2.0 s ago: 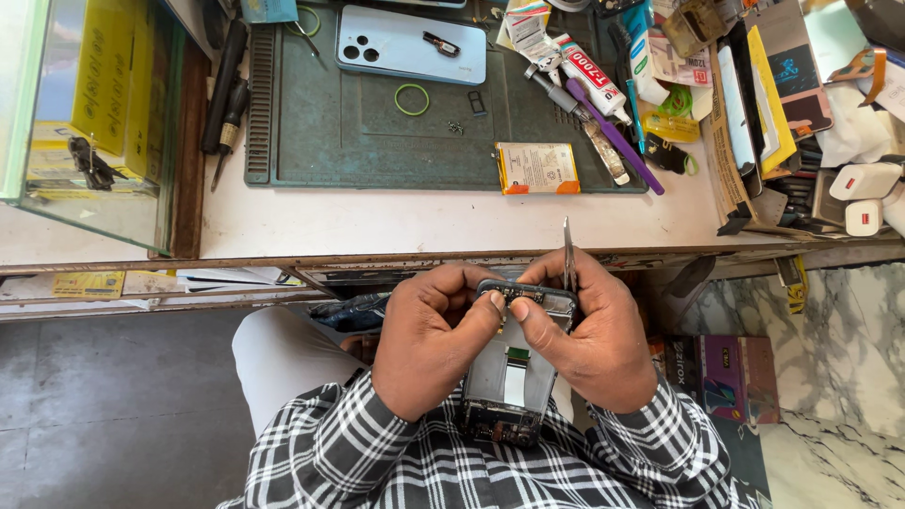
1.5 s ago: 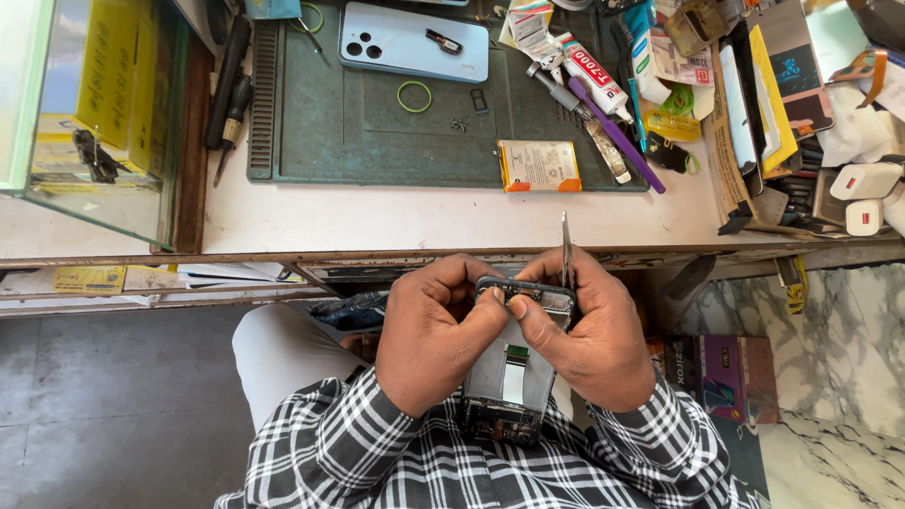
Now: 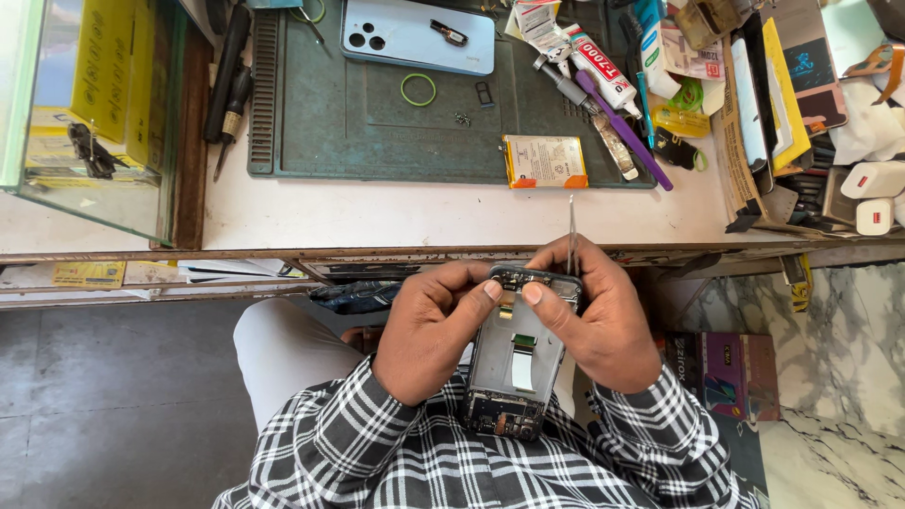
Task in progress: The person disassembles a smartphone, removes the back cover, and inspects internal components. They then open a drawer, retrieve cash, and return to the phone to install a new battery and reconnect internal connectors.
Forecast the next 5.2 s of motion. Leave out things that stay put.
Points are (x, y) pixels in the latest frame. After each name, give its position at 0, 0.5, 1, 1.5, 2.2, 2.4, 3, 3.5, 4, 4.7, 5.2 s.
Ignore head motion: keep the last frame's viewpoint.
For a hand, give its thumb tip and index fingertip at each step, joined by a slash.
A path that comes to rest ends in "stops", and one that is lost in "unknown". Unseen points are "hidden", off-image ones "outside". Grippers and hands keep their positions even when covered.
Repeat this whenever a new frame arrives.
opened smartphone chassis: (518, 353) (523, 345) (520, 344) (520, 342) (517, 345) (514, 347) (521, 341) (532, 329) (528, 287) (499, 313) (486, 287)
metal tweezers: (573, 238) (595, 243) (590, 239) (592, 237) (589, 243) (585, 243) (589, 243) (606, 257) (643, 255) (575, 293) (554, 277)
left hand: (495, 291)/(511, 292) (514, 319)/(526, 306) (512, 292)/(517, 287) (517, 283)/(518, 291) (514, 282)/(518, 294) (510, 281)/(512, 295) (513, 306)/(527, 305) (521, 322)/(518, 326) (465, 305)/(475, 290) (441, 269)/(455, 241) (455, 278)/(465, 264)
right hand: (530, 291)/(533, 277) (562, 279)/(550, 266) (553, 277)/(539, 263) (553, 277)/(540, 262) (548, 281)/(538, 268) (543, 283)/(534, 270) (558, 276)/(542, 260) (571, 289)/(565, 282) (611, 272)/(595, 286) (551, 319)/(545, 322) (554, 301)/(524, 300)

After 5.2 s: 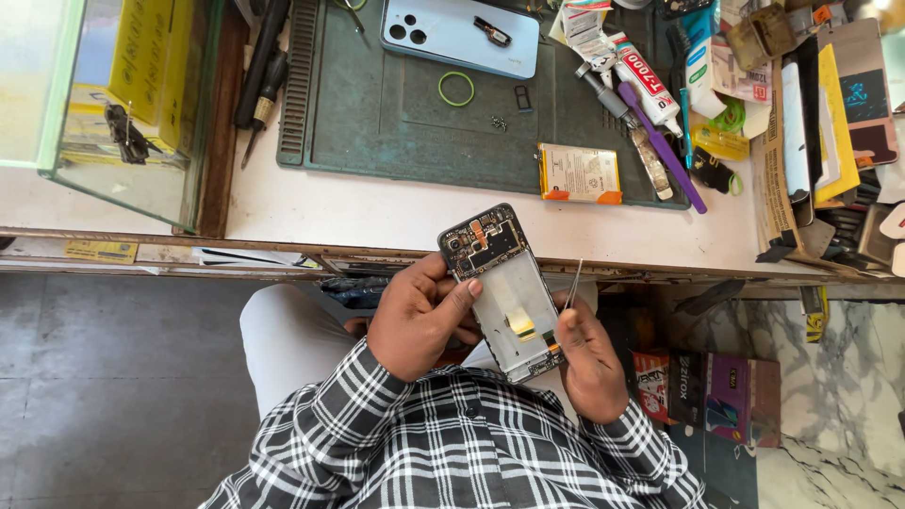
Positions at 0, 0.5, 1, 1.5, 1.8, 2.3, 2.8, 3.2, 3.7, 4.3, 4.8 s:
opened smartphone chassis: (505, 294) (503, 306) (518, 317) (516, 325) (523, 329) (525, 332) (519, 328) (487, 308) (481, 314) (479, 292) (491, 283)
metal tweezers: (574, 290) (567, 316) (558, 308) (566, 302) (568, 306) (574, 300) (569, 303) (605, 147) (625, 157) stops
phone battery with orange tabs: (580, 174) (580, 174) (580, 174) (580, 174) (580, 174) (580, 174) (580, 174) (580, 174) (580, 172) (561, 243) (508, 299)
left hand: (475, 284)/(486, 270) (479, 289)/(492, 273) (502, 314)/(508, 285) (509, 316)/(515, 285) (516, 324)/(518, 292) (519, 328)/(517, 297) (513, 311)/(516, 289) (472, 291)/(476, 269) (474, 304)/(471, 271) (455, 283)/(457, 263) (465, 285)/(473, 267)
right hand: (572, 314)/(540, 309) (541, 343)/(546, 293) (514, 328)/(516, 296) (526, 316)/(526, 282) (528, 304)/(521, 276) (527, 307)/(526, 279) (530, 304)/(523, 279) (621, 173)/(609, 138) (586, 208)/(585, 151) (559, 293)/(571, 202) (498, 340)/(523, 264)

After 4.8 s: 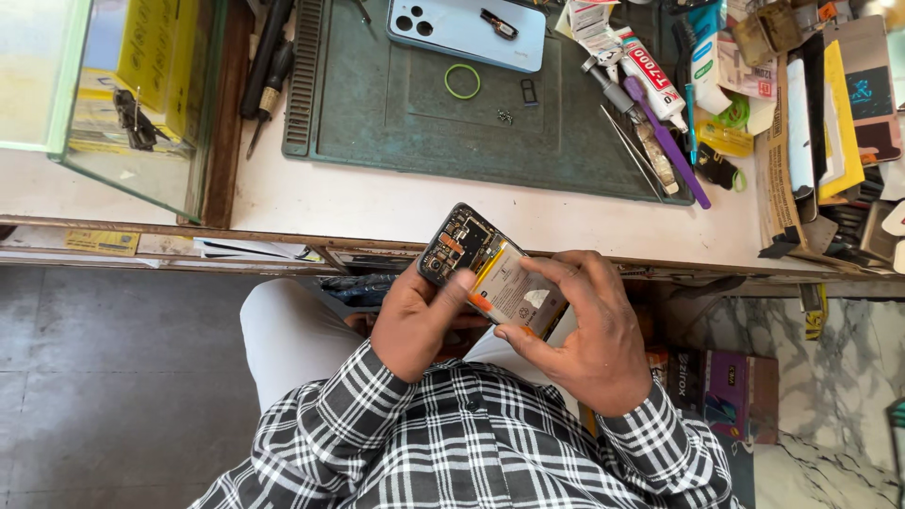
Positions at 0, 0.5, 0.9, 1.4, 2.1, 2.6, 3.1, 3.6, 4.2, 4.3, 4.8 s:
opened smartphone chassis: (495, 277) (500, 290) (500, 306) (511, 321) (520, 325) (512, 320) (513, 318) (507, 315) (483, 272) (482, 271) (490, 273)
phone battery with orange tabs: (515, 291) (513, 308) (505, 330) (508, 344) (516, 349) (510, 344) (510, 340) (508, 337) (494, 291) stops
left hand: (469, 278)/(476, 261) (490, 303)/(486, 274) (493, 308)/(494, 261) (506, 323)/(512, 278) (512, 331)/(514, 281) (507, 321)/(512, 277) (505, 317)/(513, 271) (499, 312)/(501, 272) (468, 277)/(464, 243) (469, 278)/(465, 243) (465, 290)/(467, 241)
right hand: (503, 333)/(528, 258) (538, 308)/(539, 263) (537, 305)/(528, 277) (533, 301)/(521, 276) (541, 307)/(528, 276) (529, 296)/(517, 271) (535, 292)/(520, 271) (520, 284)/(506, 269) (494, 349)/(508, 284) (492, 342)/(507, 283) (502, 338)/(509, 285)

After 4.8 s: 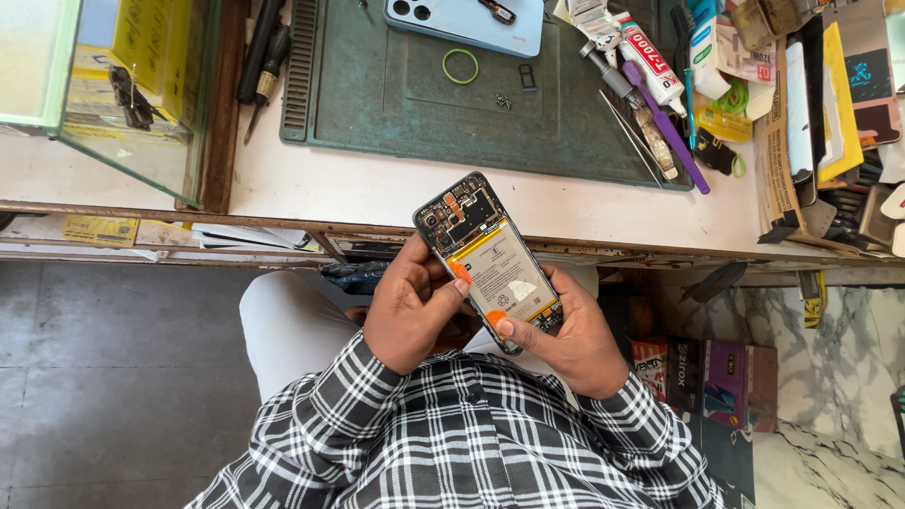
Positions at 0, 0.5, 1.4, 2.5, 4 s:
opened smartphone chassis: (489, 262) (485, 264) (473, 297) (462, 310) (475, 316)
phone battery with orange tabs: (501, 279) (495, 282) (495, 288) (459, 291) (478, 301)
small black speaker module: (498, 10) (498, 10) hidden (501, 10) (490, 232)
left hand: (464, 278)/(466, 230) (466, 270)/(463, 234) (364, 290)/(445, 266) (453, 297)/(435, 226) (472, 307)/(457, 231)
right hand: (502, 326)/(509, 274) (499, 330)/(508, 273) (532, 291)/(525, 213) (501, 18)/(504, 19) (507, 243)/(494, 220)

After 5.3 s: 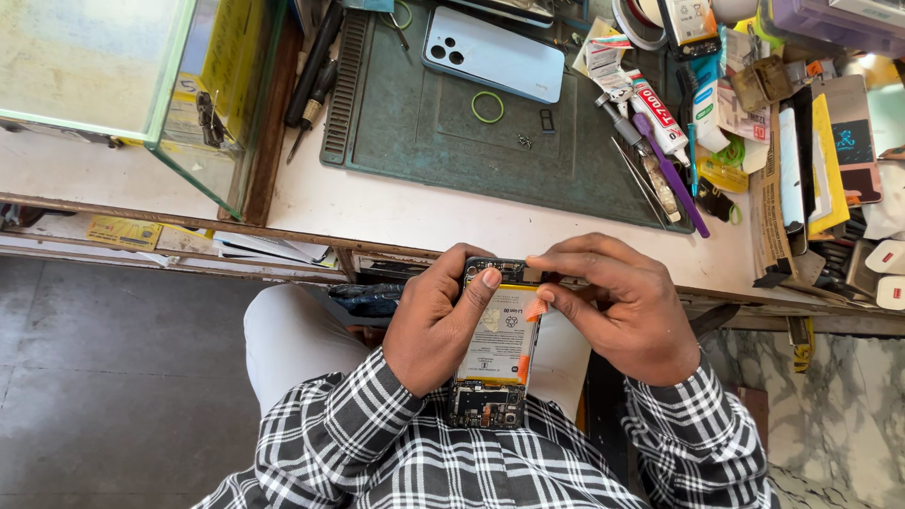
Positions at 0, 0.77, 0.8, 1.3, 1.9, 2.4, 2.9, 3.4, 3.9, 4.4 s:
phone battery with orange tabs: (498, 334) (508, 335) (508, 335) (508, 335) (507, 335) (508, 333) (507, 335) (501, 337) (509, 348) (498, 339)
small black speaker module: (523, 273) (536, 278) (536, 278) (535, 278) (536, 278) (534, 278) (533, 278) (531, 278) (535, 291) (521, 281)
left hand: (496, 273)/(500, 274) (517, 295)/(515, 272) (516, 295)/(513, 272) (519, 295)/(513, 276) (517, 293)/(514, 274) (518, 291)/(516, 272) (517, 285)/(510, 283) (502, 279)/(503, 279) (515, 295)/(513, 290) (501, 282)/(505, 286)
right hand: (548, 291)/(532, 262) (545, 295)/(542, 270) (544, 295)/(537, 267) (539, 295)/(531, 272) (536, 296)/(528, 271) (536, 299)/(537, 278) (543, 300)/(533, 283) (562, 281)/(557, 258) (556, 297)/(545, 291) (539, 283)/(524, 279)

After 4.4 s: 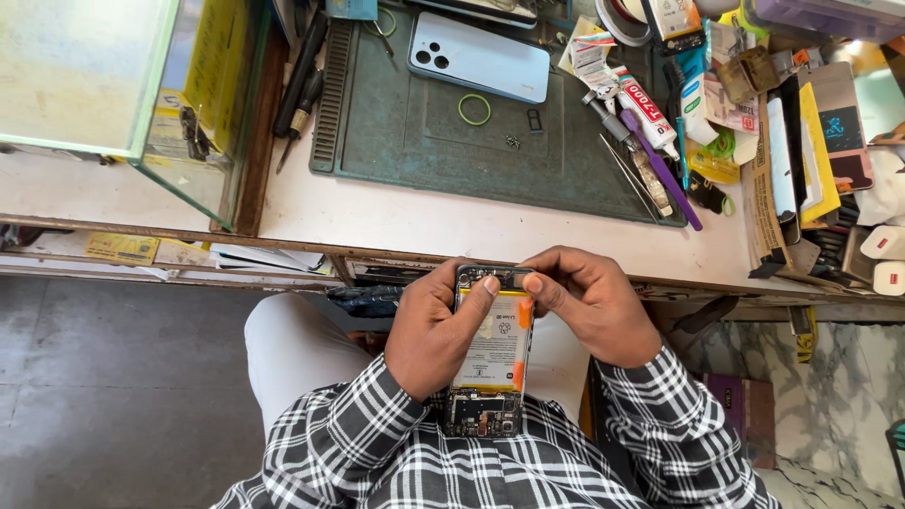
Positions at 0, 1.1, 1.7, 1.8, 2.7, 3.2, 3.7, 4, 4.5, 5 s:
opened smartphone chassis: (489, 351) (464, 352) (467, 351) (469, 352) (467, 355) (465, 354) (467, 358) stops
phone battery with orange tabs: (493, 339) (464, 335) (468, 334) (470, 336) (465, 339) (464, 338) (468, 340) stops
small black speaker module: (515, 280) (473, 270) (478, 268) (482, 271) (476, 272) (473, 272) (479, 274) (477, 273) (476, 272) (484, 273)
light blue phone back cover: (479, 58) (476, 57) (473, 56) (472, 57) (479, 60) (481, 59) (490, 61) (490, 60) (499, 47) (444, 54)
left hand: (493, 282)/(499, 286) (447, 277)/(462, 279) (452, 273)/(469, 276) (457, 275)/(471, 278) (455, 277)/(468, 282) (450, 276)/(463, 285) (455, 279)/(467, 284) (456, 276)/(467, 286) (453, 277)/(464, 287) (461, 276)/(472, 288)
right hand: (532, 281)/(518, 278) (513, 104)/(525, 51) (511, 112)/(517, 32) (514, 112)/(516, 37) (511, 117)/(513, 39) (514, 108)/(515, 30) (523, 110)/(532, 34) (524, 115)/(537, 42) (533, 95)/(549, 11) (505, 109)/(497, 22)

